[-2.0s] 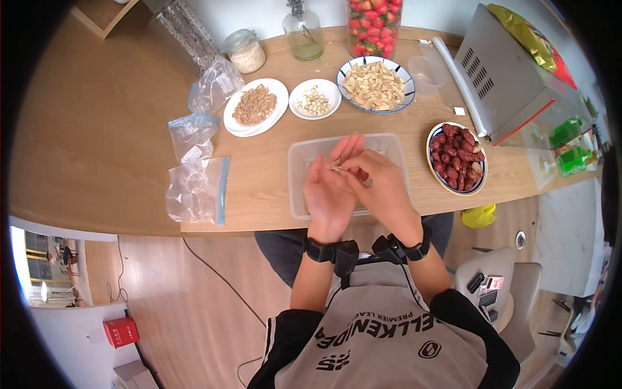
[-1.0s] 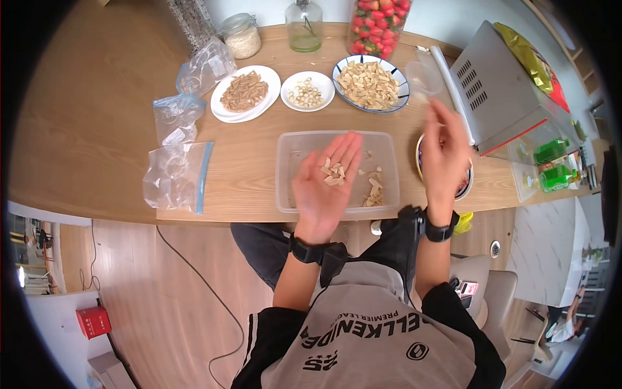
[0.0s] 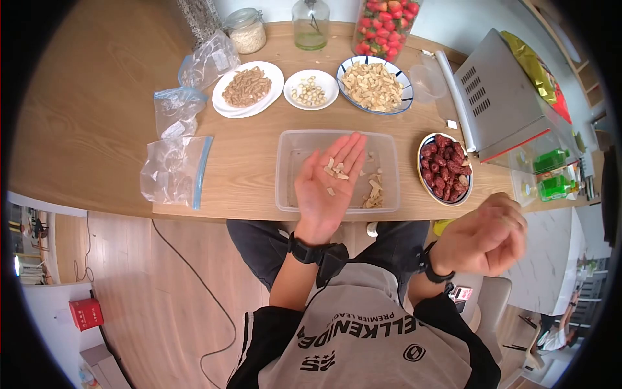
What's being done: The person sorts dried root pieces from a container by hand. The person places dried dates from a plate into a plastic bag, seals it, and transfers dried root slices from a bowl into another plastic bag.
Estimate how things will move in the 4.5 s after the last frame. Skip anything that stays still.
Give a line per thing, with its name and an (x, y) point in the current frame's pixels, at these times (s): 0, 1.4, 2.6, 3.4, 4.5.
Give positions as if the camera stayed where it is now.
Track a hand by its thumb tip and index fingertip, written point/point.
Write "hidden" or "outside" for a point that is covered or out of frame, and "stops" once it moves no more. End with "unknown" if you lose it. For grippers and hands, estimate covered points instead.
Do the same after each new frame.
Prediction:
left hand: (317, 149)/(348, 135) (317, 152)/(348, 139) (320, 153)/(352, 141) (319, 156)/(350, 143) (325, 160)/(357, 147)
right hand: (474, 197)/(494, 196) (404, 137)/(410, 124) (453, 111)/(461, 104) (399, 132)/(400, 117) (464, 210)/(483, 211)

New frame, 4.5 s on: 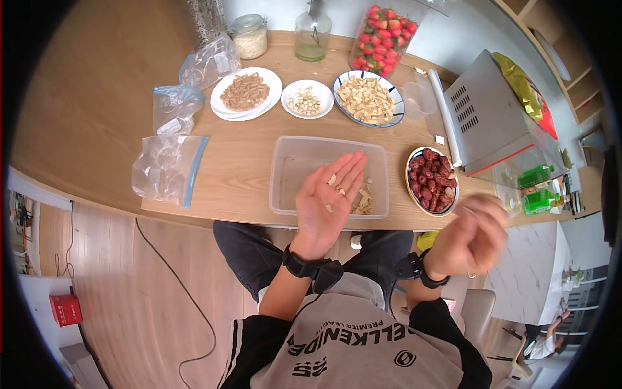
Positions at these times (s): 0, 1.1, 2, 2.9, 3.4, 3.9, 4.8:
left hand: (321, 165)/(351, 155) (324, 165)/(357, 154) (323, 166)/(355, 153) (327, 167)/(360, 157) (327, 169)/(358, 156) (328, 170)/(361, 158) (332, 170)/(365, 158)
right hand: (454, 210)/(471, 209) (356, 189)/(355, 179) (347, 202)/(347, 192) (440, 150)/(454, 135) (342, 223)/(341, 207) (343, 218)/(346, 209) (353, 189)/(356, 174)

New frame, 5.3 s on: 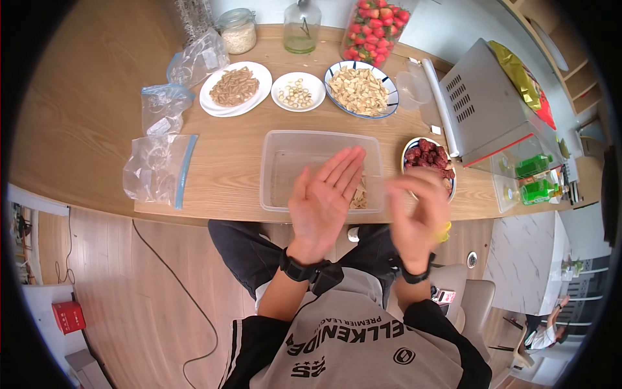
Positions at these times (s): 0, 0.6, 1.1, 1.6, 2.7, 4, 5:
left hand: (307, 162)/(349, 149) (308, 155)/(361, 145) (251, 152)/(326, 129) (257, 163)/(315, 134) (311, 167)/(322, 152) (314, 175)/(318, 161) (313, 176)/(318, 166)
right hand: (384, 186)/(395, 181) (316, 207)/(319, 162) (342, 178)/(338, 142) (423, 149)/(411, 132) (358, 180)/(354, 177) (350, 133)/(346, 127) (317, 120)/(314, 114)

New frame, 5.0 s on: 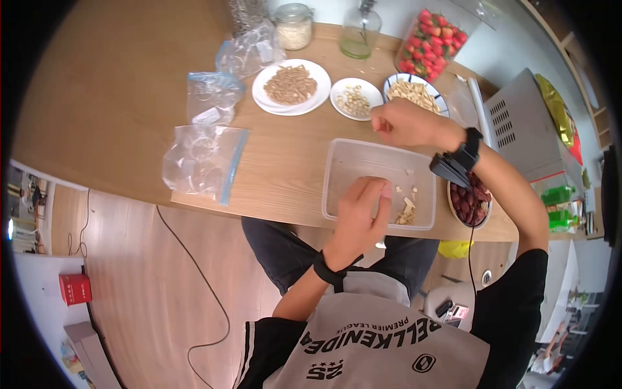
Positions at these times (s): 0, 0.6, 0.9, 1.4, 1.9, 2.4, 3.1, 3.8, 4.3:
small bunch of mixed dried root pieces: (407, 209) (407, 209) (407, 209) (407, 199) (406, 186) (404, 170) (384, 187) (381, 190) (380, 197)
left hand: (383, 192)/(388, 183) (384, 194)/(389, 186) (379, 198)/(387, 180) (380, 195)/(385, 181) (379, 197)/(386, 183) (376, 163)/(389, 155) (376, 161)/(400, 156) (360, 165)/(395, 157) (365, 169)/(401, 164)
right hand: (384, 135)/(380, 128) (410, 156)/(404, 147) (415, 204)/(412, 197) (409, 219)/(407, 214) (411, 213)/(409, 209) (412, 178)/(407, 170) (412, 162)/(404, 152) (402, 197)/(395, 183) (405, 203)/(404, 195)

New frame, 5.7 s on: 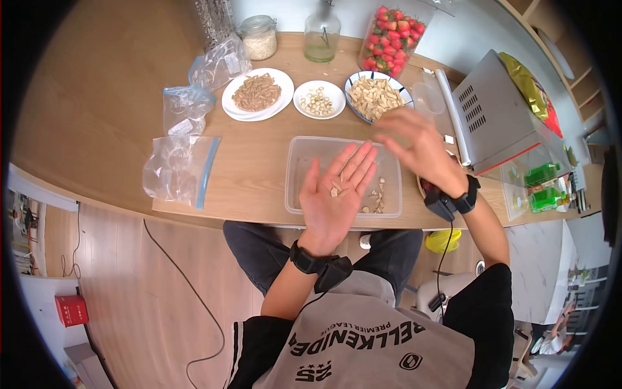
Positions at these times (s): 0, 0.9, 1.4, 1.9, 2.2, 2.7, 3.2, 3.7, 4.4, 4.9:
small bunch of mixed dried root pieces: (337, 189) (335, 188) (329, 191) (307, 204) (294, 202) (310, 198) (307, 200) (296, 199) (304, 201) (289, 209)
left hand: (315, 156)/(358, 145) (313, 157)/(350, 144) (309, 159)/(343, 147) (285, 172)/(325, 154) (272, 172)/(310, 152) (289, 166)/(327, 147) (287, 168)/(326, 150) (275, 169)/(310, 150) (283, 169)/(317, 151) (270, 174)/(310, 156)
right hand: (382, 139)/(380, 127) (352, 177)/(346, 170) (347, 179)/(342, 170) (301, 102)/(302, 98) (282, 124)/(280, 115) (329, 205)/(321, 197) (315, 120)/(316, 115) (283, 151)/(284, 144) (306, 143)/(303, 136) (271, 102)/(273, 99)

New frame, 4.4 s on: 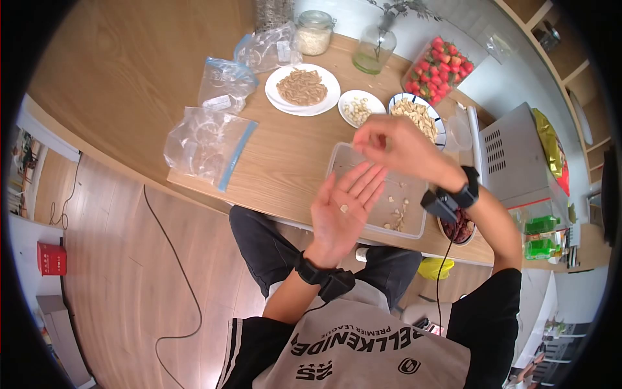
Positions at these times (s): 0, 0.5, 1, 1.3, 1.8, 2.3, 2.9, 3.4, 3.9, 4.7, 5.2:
small bunch of mixed dried root pieces: (344, 208) (332, 214) hidden hidden hidden hidden hidden hidden hidden hidden hidden
left hand: (331, 172)/(366, 163) (322, 176)/(362, 167) (368, 186)/(403, 181) (379, 192)/(410, 187) (364, 185)/(389, 177) (370, 185)/(384, 184) (371, 185)/(384, 185) unknown
right hand: (363, 153)/(360, 146) (331, 103)/(331, 100) (378, 236)/(377, 225) (394, 243)/(389, 234) (449, 136)/(450, 124) (398, 207)/(396, 199) (399, 197)/(397, 192) (397, 197)/(399, 196) (396, 196)/(398, 195) (406, 212)/(406, 207) (405, 211)/(402, 204)

